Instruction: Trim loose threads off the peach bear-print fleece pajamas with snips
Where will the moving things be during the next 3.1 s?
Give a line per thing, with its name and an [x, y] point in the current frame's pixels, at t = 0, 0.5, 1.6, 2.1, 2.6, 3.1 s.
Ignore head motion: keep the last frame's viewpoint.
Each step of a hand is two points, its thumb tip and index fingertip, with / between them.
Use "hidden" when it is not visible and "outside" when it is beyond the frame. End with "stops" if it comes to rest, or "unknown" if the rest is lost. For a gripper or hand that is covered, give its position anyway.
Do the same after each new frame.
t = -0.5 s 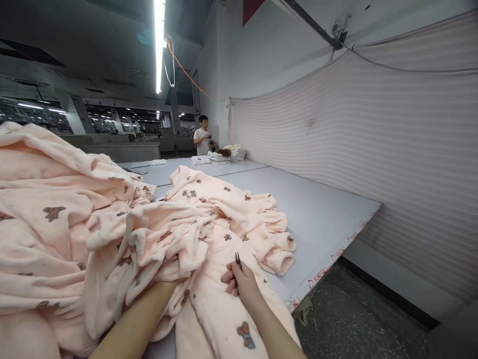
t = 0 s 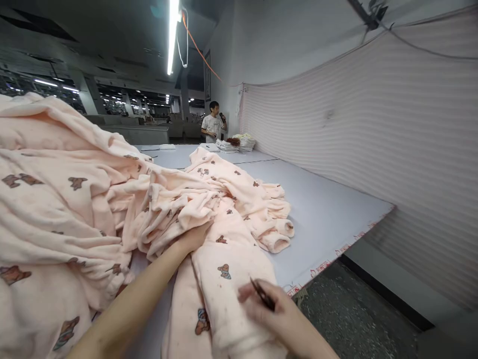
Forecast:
black thread snips: [262, 294] [256, 317] [261, 285] [266, 280] [264, 310] [289, 324]
peach bear-print fleece pajama garment: [205, 245] [205, 253] [211, 248] [211, 247] [220, 249] [220, 251]
right hand: [245, 296]/[239, 288] [251, 315]/[251, 316] [253, 286]/[247, 275] [258, 283]/[250, 281] [264, 312]/[255, 298] [278, 321]/[269, 305]

